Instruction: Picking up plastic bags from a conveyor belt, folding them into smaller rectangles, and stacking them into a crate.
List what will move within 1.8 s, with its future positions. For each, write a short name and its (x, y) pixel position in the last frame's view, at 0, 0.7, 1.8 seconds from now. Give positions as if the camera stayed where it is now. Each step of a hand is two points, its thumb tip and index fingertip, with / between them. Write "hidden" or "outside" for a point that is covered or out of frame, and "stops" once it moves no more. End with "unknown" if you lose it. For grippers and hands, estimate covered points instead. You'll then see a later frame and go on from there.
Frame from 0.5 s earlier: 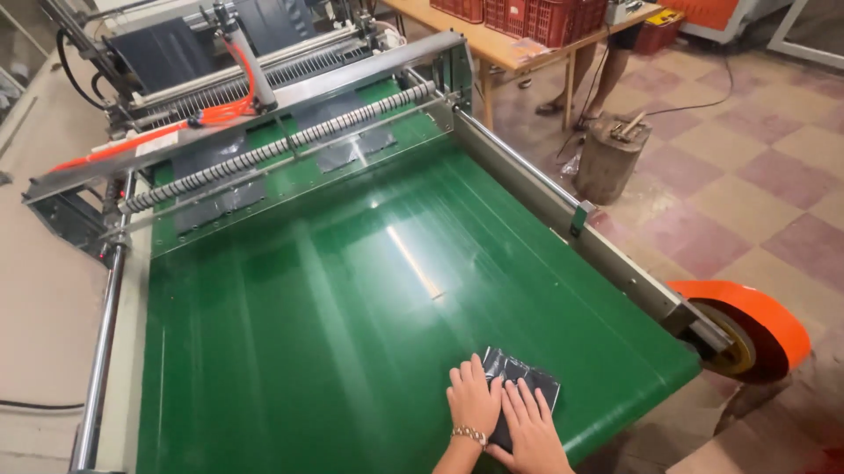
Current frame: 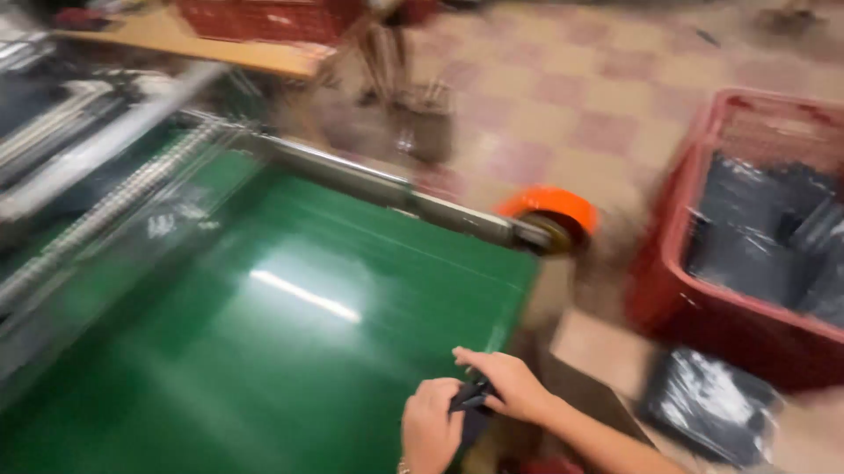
folded black plastic bag: (472, 400) (738, 414) hidden
left hand: (460, 404)/(461, 390) (487, 439)/(488, 433) (454, 459)/(450, 444)
right hand: (480, 395)/(457, 355) (759, 415)/(763, 412) (521, 318)/(519, 280)

